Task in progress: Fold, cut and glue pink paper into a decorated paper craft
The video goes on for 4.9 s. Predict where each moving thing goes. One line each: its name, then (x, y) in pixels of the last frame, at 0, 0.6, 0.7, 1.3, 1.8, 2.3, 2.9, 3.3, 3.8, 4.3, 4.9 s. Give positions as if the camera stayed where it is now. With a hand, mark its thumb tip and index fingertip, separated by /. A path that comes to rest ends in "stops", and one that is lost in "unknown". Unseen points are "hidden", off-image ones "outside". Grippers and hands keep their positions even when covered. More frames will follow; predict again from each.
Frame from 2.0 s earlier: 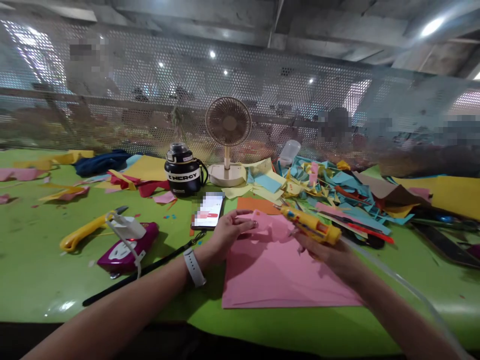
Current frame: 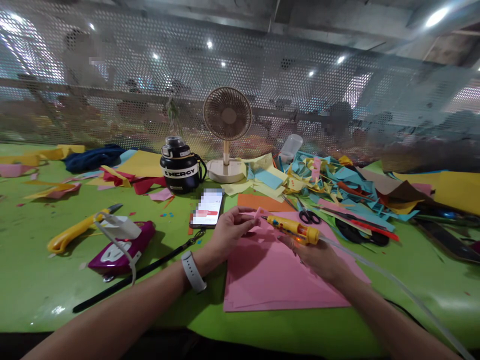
yellow hot glue gun: (297, 230) (297, 231) (297, 231) (297, 231) (323, 236) (370, 240) (358, 239) stops
folded pink paper cutout: (263, 220) (263, 220) (264, 220) (263, 219) (268, 221) (274, 223) (273, 227) stops

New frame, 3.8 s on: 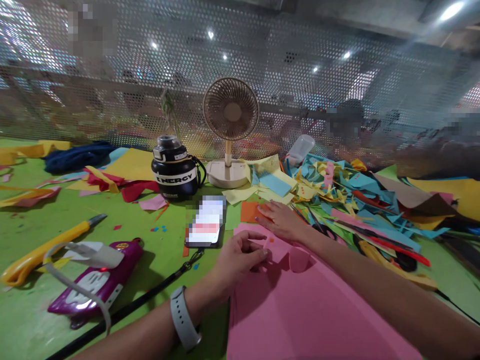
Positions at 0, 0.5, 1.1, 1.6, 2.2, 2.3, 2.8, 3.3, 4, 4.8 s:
folded pink paper cutout: (285, 253) (286, 254) (284, 252) (285, 253) (272, 245) stops
left hand: (274, 250)/(266, 241) (272, 250)/(265, 240) (272, 250)/(265, 238) (270, 250)/(264, 238) (268, 245)/(262, 234) stops
right hand: (256, 221)/(256, 208) (285, 198)/(274, 204) (284, 218)/(281, 219) (284, 226)/(282, 226) (277, 242)/(268, 239) (280, 242)/(271, 237) (287, 241)/(279, 237) (286, 253)/(274, 247) (282, 256)/(269, 250) (284, 253)/(272, 247)

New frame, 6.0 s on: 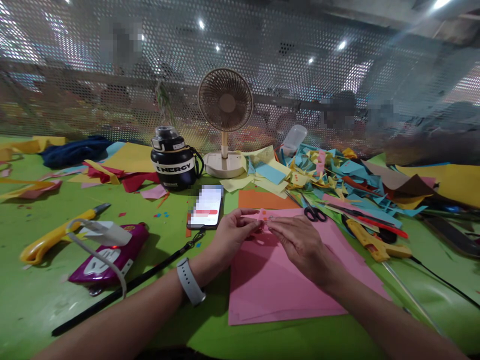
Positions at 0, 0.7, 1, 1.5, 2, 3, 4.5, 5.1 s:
folded pink paper cutout: (264, 220) (274, 224) (274, 225) (270, 226) (270, 229) (274, 226) (279, 235) (281, 234)
left hand: (264, 221)/(258, 212) (268, 225)/(262, 213) (269, 227)/(262, 215) (269, 225)/(259, 214) (273, 230)/(260, 214) (274, 234)/(262, 215) (270, 238)/(262, 223) (269, 235)/(264, 221)
right hand: (277, 231)/(264, 225) (285, 211)/(277, 209) (279, 216)/(272, 214) (275, 221)/(266, 218) (275, 223)/(265, 221) (281, 213)/(274, 213) (316, 200)/(307, 200) (386, 255)/(366, 235)

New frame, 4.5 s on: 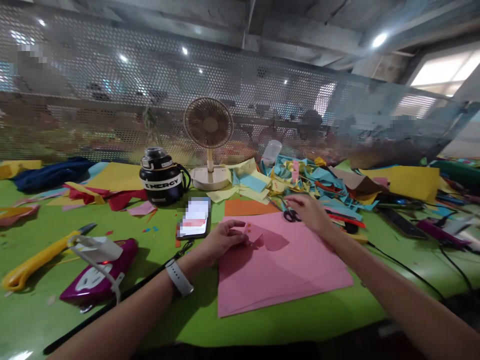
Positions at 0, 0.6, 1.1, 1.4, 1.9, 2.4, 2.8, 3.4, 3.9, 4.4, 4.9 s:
yellow hot glue gun: (349, 236) (337, 234) (327, 218) (284, 222) (282, 230) stops
folded pink paper cutout: (261, 235) (263, 234) (259, 224) (250, 221) stops
left hand: (252, 237)/(246, 226) (252, 235)/(248, 224) (247, 228)/(244, 218) (247, 226)/(243, 216) (249, 226)/(247, 218) (249, 226)/(245, 218) (249, 226)/(245, 217) (251, 227)/(246, 218) (250, 221)/(247, 225) stops
right hand: (289, 202)/(283, 203) (350, 243)/(335, 229) (322, 228)/(320, 225) (277, 232)/(277, 237) (270, 244)/(270, 241) (269, 243)/(272, 245) (270, 243)/(271, 242) (270, 243)/(268, 241) (270, 243)/(267, 238) (270, 243)/(268, 241) (270, 245)/(269, 242)

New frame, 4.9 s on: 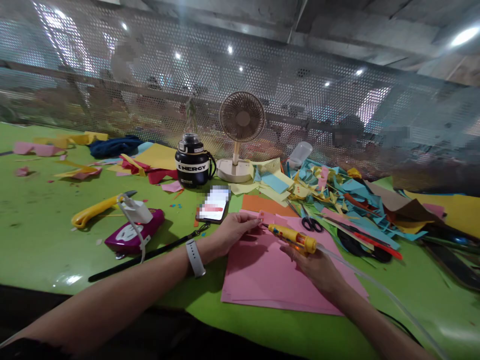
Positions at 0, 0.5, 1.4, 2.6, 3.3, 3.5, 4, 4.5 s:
yellow hot glue gun: (295, 237) (296, 237) (322, 227) (360, 248) stops
folded pink paper cutout: (265, 220) (266, 220) (272, 221) (252, 188) (250, 190) (250, 194) (252, 193) (255, 194)
left hand: (263, 219)/(265, 224) (265, 220)/(265, 224) (261, 218)/(261, 221) (242, 192)/(242, 197) (241, 194)/(240, 197) (243, 195)/(241, 200) stops
right hand: (282, 247)/(281, 245) (284, 248)/(283, 244) (307, 233)/(305, 229) (273, 225)/(271, 210) unknown

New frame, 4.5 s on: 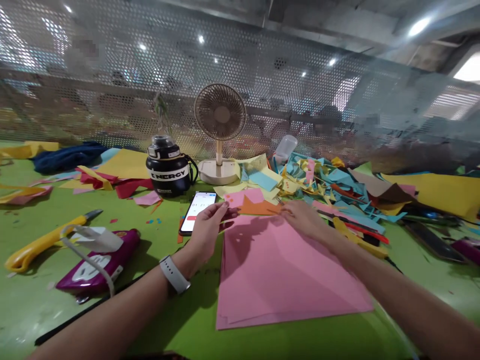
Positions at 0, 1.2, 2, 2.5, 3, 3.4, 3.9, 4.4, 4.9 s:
folded pink paper cutout: (243, 198) (266, 227) stops
left hand: (232, 203)/(232, 207) (256, 227)/(256, 232) (256, 227)/(252, 231) stops
right hand: (282, 212)/(280, 215) (272, 191)/(264, 188) (262, 194)/(262, 201) (256, 194)/(254, 200) stops

